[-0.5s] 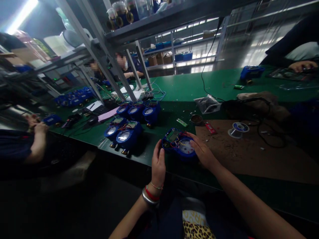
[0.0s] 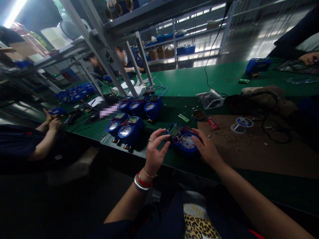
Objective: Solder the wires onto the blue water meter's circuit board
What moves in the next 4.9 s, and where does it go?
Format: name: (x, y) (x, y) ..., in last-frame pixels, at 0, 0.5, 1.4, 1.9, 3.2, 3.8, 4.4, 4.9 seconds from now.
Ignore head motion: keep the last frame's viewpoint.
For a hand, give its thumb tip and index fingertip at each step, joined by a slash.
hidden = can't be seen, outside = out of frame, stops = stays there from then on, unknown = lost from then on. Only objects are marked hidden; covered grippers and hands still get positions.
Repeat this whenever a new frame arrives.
small round flux tin: (198, 115) (198, 115) (198, 115) (198, 115) (195, 113) (196, 120) (188, 122) (182, 126)
left hand: (169, 143)/(170, 136) (179, 140)/(180, 139) (177, 131)/(178, 132) (177, 130)/(178, 129) (172, 139)/(172, 133) (175, 135)/(177, 135) (173, 131)/(174, 130) (172, 131)/(172, 131)
right hand: (193, 137)/(192, 130) (196, 134)/(192, 129) (183, 130)/(180, 130) (182, 128)/(179, 122) (196, 115)/(203, 102) (203, 114)/(197, 115) (184, 120)/(179, 113) (175, 122)/(173, 121)

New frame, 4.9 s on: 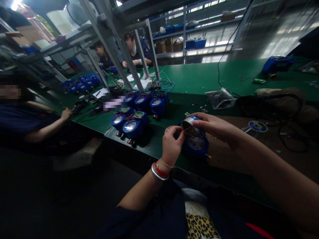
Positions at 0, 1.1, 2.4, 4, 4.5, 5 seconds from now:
blue water meter with exposed circuit board and yellow wires: (193, 142) (196, 139) (199, 136) (207, 127) (213, 131) (220, 136)
small round flux tin: (191, 125) hidden (205, 115) stops
left hand: (184, 131)/(184, 131) (185, 132)/(184, 132) (192, 133)/(192, 133) (198, 127)/(198, 129) unknown

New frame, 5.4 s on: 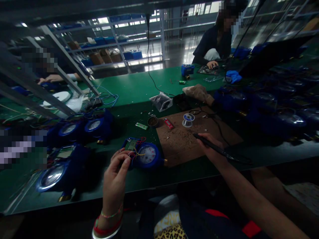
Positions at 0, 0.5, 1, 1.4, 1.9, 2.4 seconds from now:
blue water meter with exposed circuit board and yellow wires: (143, 153) (141, 153) (121, 167) (111, 173) (108, 173) (109, 171)
black soldering iron: (209, 144) (206, 144) (184, 155) (153, 171) (141, 178) (143, 176)
left hand: (129, 158)/(130, 159) (128, 158)/(129, 158) (106, 170)/(110, 171) (96, 176)/(101, 178) (94, 176)/(99, 178) (95, 173)/(100, 177)

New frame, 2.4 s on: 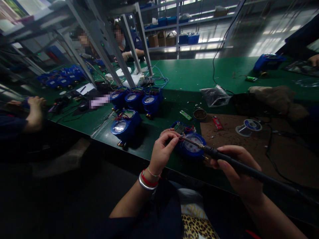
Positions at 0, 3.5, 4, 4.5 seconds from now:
blue water meter with exposed circuit board and yellow wires: (189, 141) hidden hidden (212, 137)
black soldering iron: (232, 162) outside outside hidden
right hand: (217, 161)/(219, 150) outside (305, 67)/(301, 75) (271, 107)/(272, 100)

